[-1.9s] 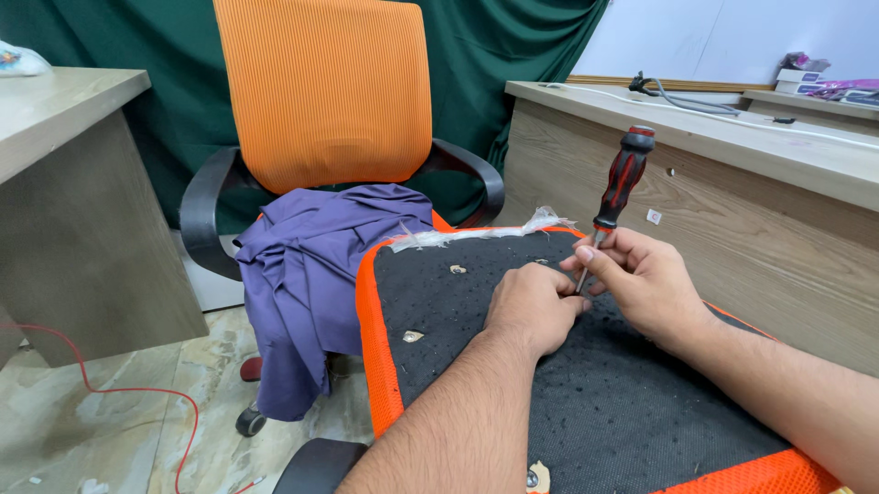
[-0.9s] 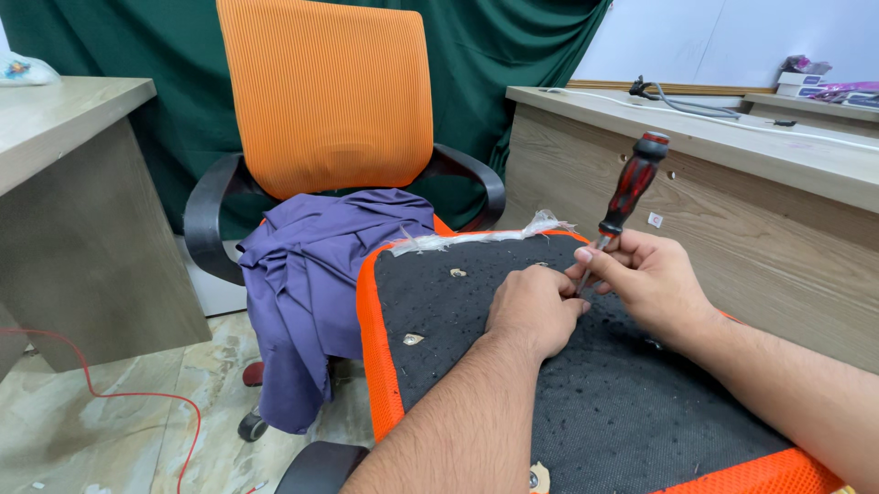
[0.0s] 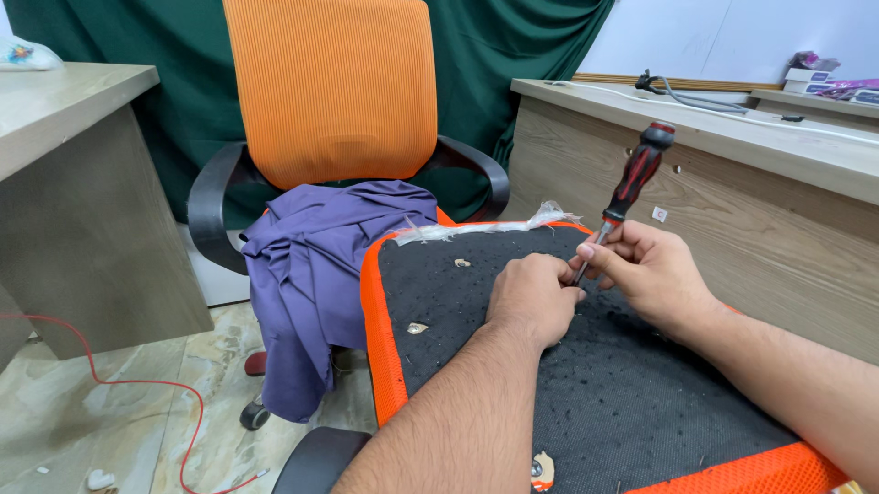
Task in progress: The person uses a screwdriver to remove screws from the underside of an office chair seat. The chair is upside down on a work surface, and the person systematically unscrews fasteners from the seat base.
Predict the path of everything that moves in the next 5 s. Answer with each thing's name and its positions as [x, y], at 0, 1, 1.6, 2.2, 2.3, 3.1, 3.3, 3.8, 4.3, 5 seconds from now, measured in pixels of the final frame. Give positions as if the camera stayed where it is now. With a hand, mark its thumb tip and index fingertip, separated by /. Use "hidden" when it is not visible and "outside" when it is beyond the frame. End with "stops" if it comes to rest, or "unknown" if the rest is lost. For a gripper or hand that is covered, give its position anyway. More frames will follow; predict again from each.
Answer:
red and black screwdriver: [619, 204] [637, 216] [643, 240] [627, 238] [624, 240] [628, 248] [627, 252] [628, 253] [628, 257] [627, 264]
left hand: [583, 297]/[577, 288] [565, 294]/[559, 285] [528, 260]/[522, 262] [561, 308]/[550, 298] [543, 306]/[546, 298] [547, 307]/[536, 302] stops
right hand: [589, 252]/[587, 253] [632, 217]/[621, 203] [635, 226]/[675, 215] [627, 232]/[680, 175] [626, 233]/[674, 182] [659, 211]/[664, 197] [644, 216]/[662, 213] [652, 218]/[659, 213] [641, 224]/[658, 222] [642, 230]/[657, 245]

